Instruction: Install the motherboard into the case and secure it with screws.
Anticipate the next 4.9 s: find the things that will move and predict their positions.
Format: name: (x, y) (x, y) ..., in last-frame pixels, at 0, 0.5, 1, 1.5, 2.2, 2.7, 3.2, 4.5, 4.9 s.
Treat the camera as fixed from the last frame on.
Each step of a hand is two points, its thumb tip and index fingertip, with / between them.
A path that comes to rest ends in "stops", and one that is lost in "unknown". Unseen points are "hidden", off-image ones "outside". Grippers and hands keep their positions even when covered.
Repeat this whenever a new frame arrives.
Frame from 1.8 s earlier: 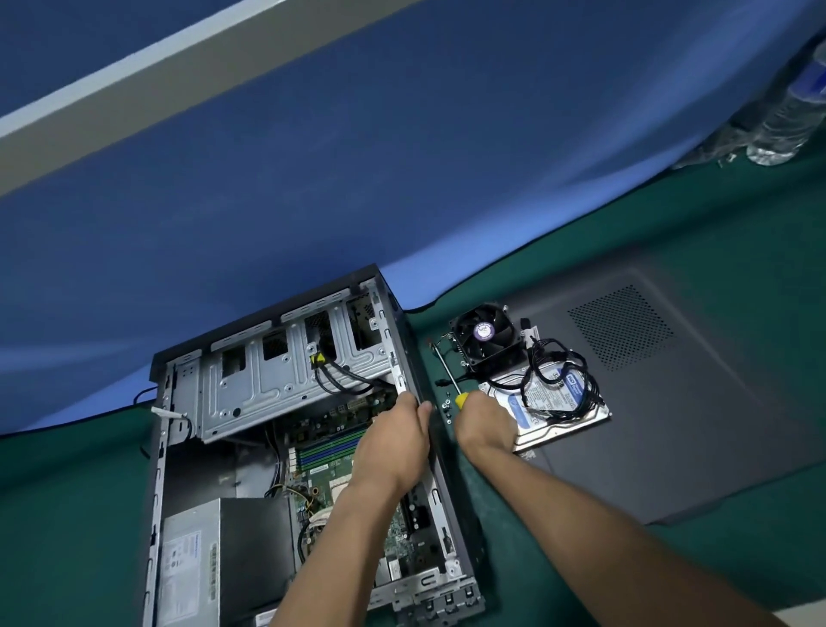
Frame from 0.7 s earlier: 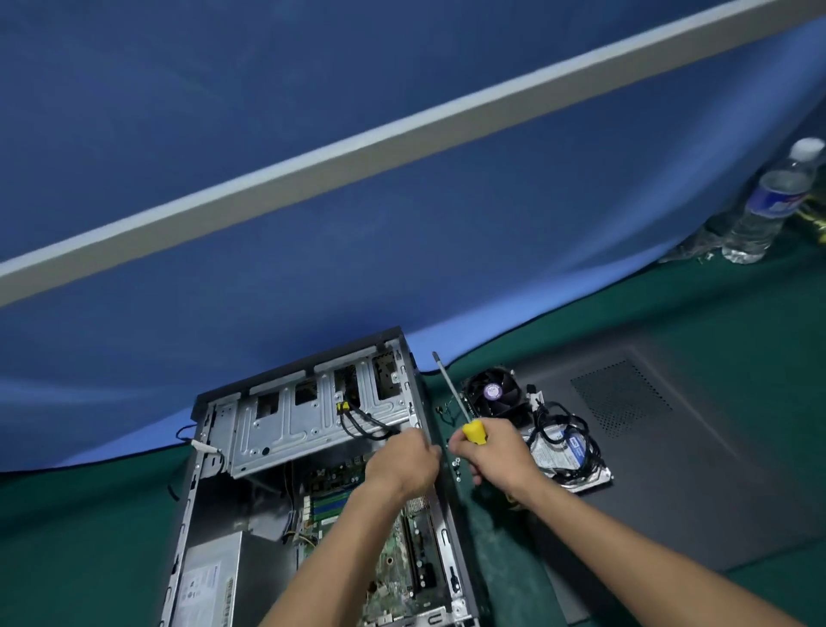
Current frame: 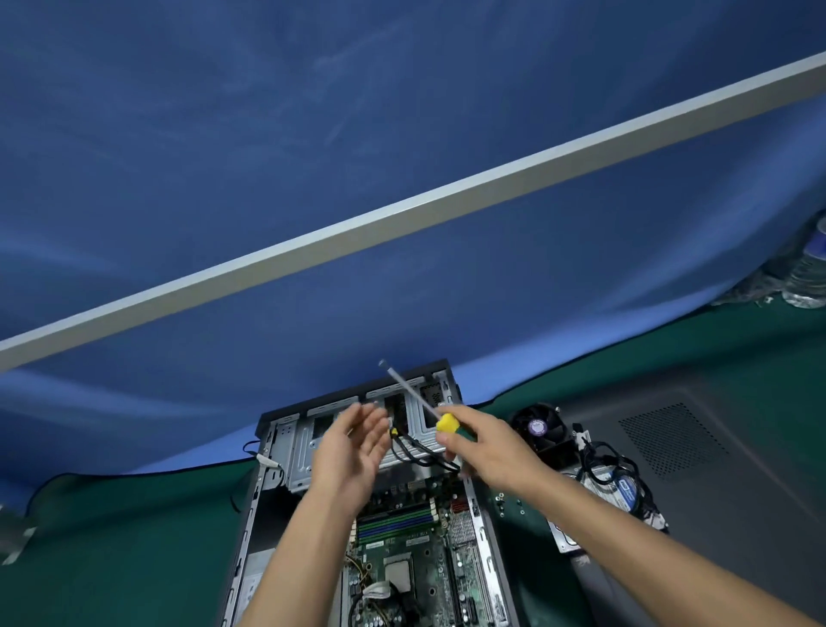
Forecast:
yellow and green screwdriver: (447, 424) (421, 456) (394, 469) (386, 483) (408, 498) (420, 491) (429, 499) (422, 498) (437, 493)
small metal screw: hidden (335, 430) (327, 465) (358, 497) (370, 517) hidden hidden hidden hidden
left hand: (365, 406)/(381, 408) (338, 423)/(356, 415) (325, 460)/(343, 450) (358, 494)/(372, 483) (403, 512)/(424, 505) (402, 529)/(409, 542) (406, 539)/(417, 551) (407, 538)/(415, 551) (409, 537)/(418, 541)
right hand: (436, 431)/(429, 417) (401, 466)/(420, 470) (376, 473)/(396, 491) (402, 473)/(407, 460) (415, 483)/(427, 478) (420, 476)/(429, 467) (425, 484)/(432, 471) (413, 469)/(416, 464) (423, 461)/(438, 458)

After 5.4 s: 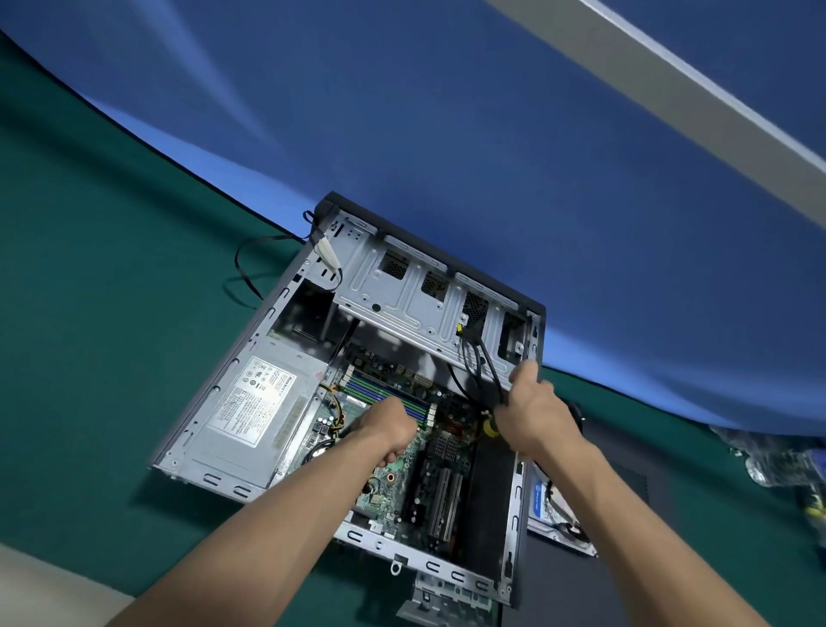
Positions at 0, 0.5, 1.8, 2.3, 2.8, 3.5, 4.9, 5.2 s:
right hand: (502, 399)/(516, 384) (509, 395)/(524, 391) (504, 415)/(518, 392) (515, 408)/(523, 400) (504, 412)/(517, 388) (497, 401)/(522, 389) (489, 407)/(515, 381) (489, 404)/(509, 381)

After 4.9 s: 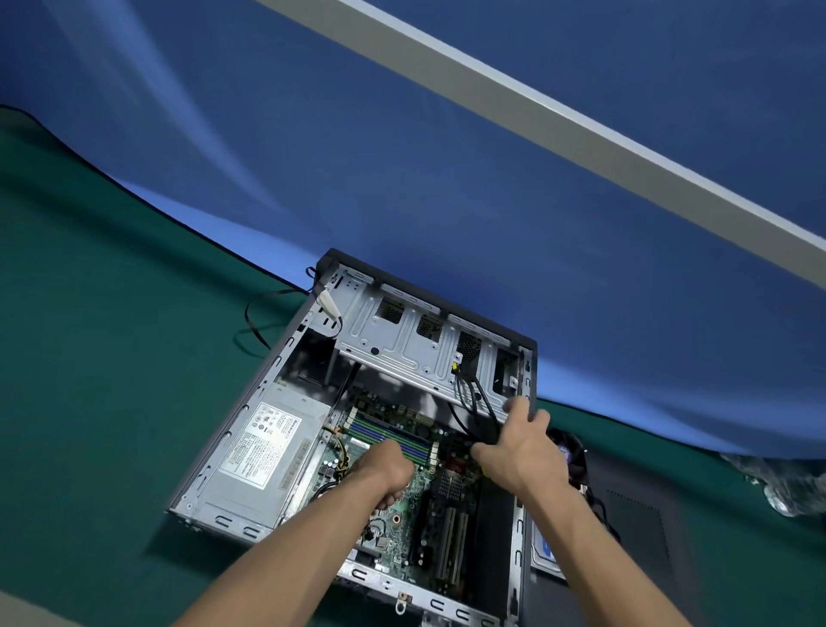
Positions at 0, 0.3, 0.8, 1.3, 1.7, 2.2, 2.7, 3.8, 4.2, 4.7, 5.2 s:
yellow and green screwdriver: (483, 468) (482, 469) (490, 475) (493, 474) (491, 472) (493, 472) (490, 472) (487, 489) (507, 494) (533, 502) (606, 514)
left hand: (400, 468)/(403, 483) (402, 468)/(404, 485) (404, 468)/(405, 485) (401, 469)/(402, 486) (400, 467)/(402, 484) (399, 467)/(401, 485) (399, 466)/(401, 485) (399, 466)/(401, 488) (410, 468)/(414, 487) (486, 493)/(488, 519) (552, 491)/(555, 512)
right hand: (485, 440)/(509, 413) (485, 437)/(503, 414) (500, 439)/(521, 432) (506, 432)/(519, 440) (494, 441)/(521, 426) (499, 428)/(519, 421) (506, 436)/(518, 426) (508, 465)/(512, 460) (511, 476)/(507, 474) (539, 501)/(552, 490) (578, 512)/(588, 525)

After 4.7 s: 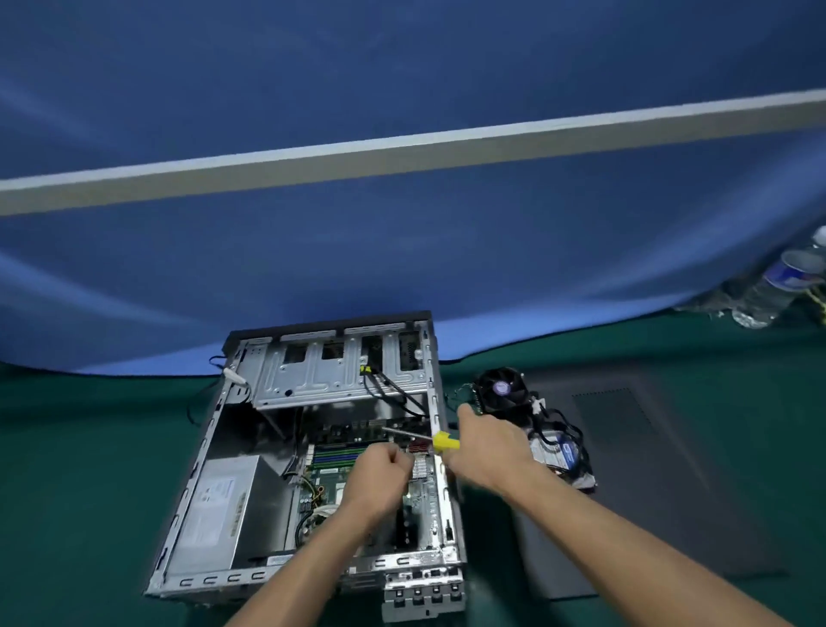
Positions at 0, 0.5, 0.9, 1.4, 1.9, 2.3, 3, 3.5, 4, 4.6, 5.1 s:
yellow and green screwdriver: (443, 442) (516, 420) (487, 443) (460, 448) (460, 449) (488, 431) (495, 381) (467, 383) (457, 383) (416, 406) (406, 431)
small metal screw: hidden hidden hidden hidden hidden hidden hidden hidden (373, 361) (349, 401) (354, 433)
left hand: (406, 455)/(404, 475) (459, 425)/(449, 441) (457, 443)/(457, 444) (441, 430)/(444, 434) (439, 427)/(443, 438) (455, 413)/(451, 423) (469, 371)/(471, 395) (379, 336)/(395, 333) (375, 352)/(389, 350) (348, 395)/(364, 394) (355, 427)/(369, 424)
right hand: (444, 439)/(459, 424) (494, 430)/(499, 437) (475, 445)/(473, 455) (454, 450)/(463, 454) (457, 453)/(460, 461) (471, 434)/(474, 444) (470, 384)/(479, 399) (460, 384)/(456, 370) (446, 386)/(441, 367) (404, 411)/(419, 414) (387, 434)/(408, 429)

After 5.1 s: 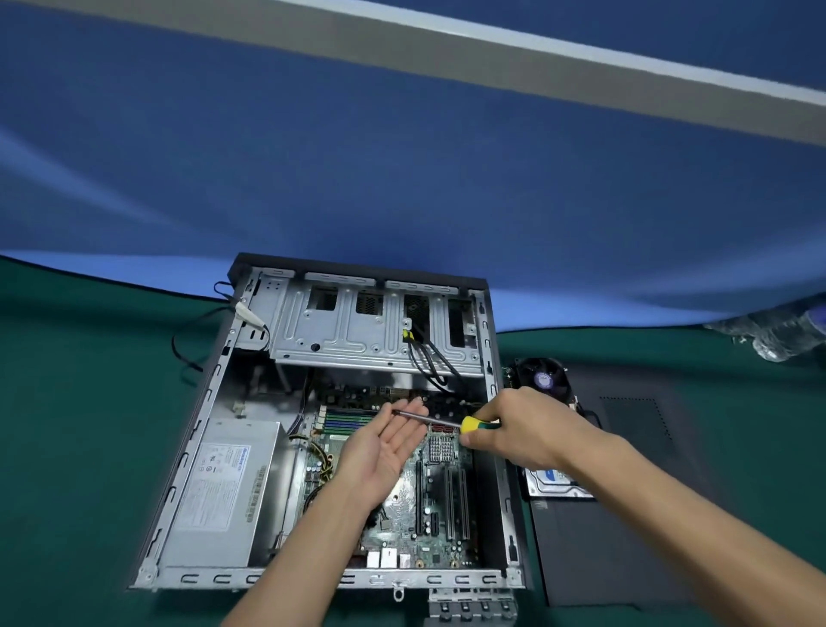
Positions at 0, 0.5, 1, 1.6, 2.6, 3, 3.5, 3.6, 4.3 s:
yellow and green screwdriver: (470, 427) (474, 442) (467, 433) (437, 417) (469, 519) (453, 539) (433, 536) stops
small metal screw: (394, 411) (397, 418) (398, 407) (384, 411) (397, 510) (404, 561) hidden hidden hidden
left hand: (395, 404)/(413, 403) (397, 408)/(417, 409) (402, 396)/(421, 396) (386, 399)/(406, 399) (396, 429)/(383, 452) (394, 426)/(383, 447) (402, 433)/(391, 453) stops
right hand: (453, 429)/(466, 421) (462, 445)/(472, 437) (472, 448)/(469, 422) (445, 412)/(463, 407) (474, 515)/(488, 501) (449, 527)/(461, 508) (429, 506)/(438, 483) (420, 492)/(449, 488) (429, 501)/(450, 494)

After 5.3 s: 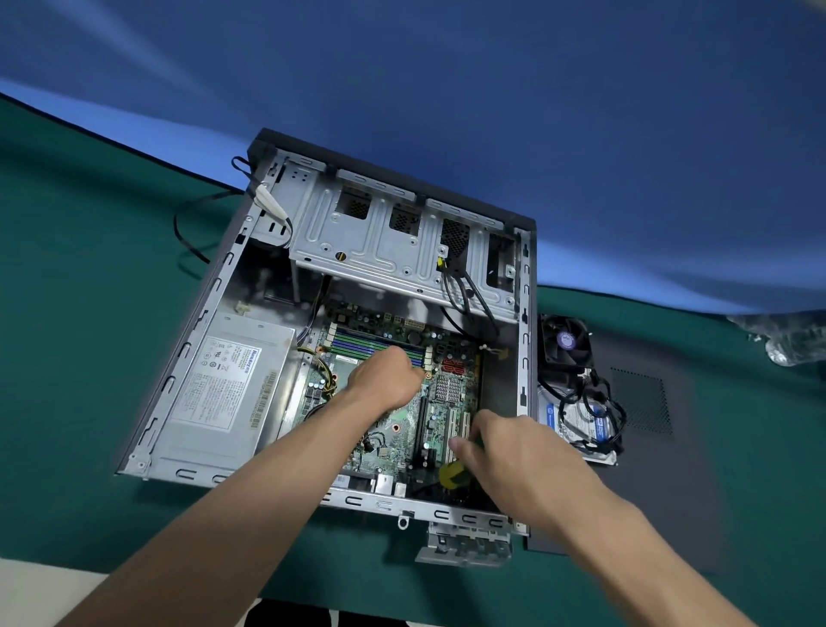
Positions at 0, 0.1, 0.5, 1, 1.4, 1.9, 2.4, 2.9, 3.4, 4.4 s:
right hand: (447, 436)/(473, 436) (440, 449)/(454, 423) (445, 431)/(465, 427) (465, 433)/(481, 425) (469, 457)/(478, 438) (466, 458)/(474, 427) (460, 457)/(475, 427) (458, 457)/(472, 435) (469, 458)/(480, 440) (437, 450)/(451, 436)

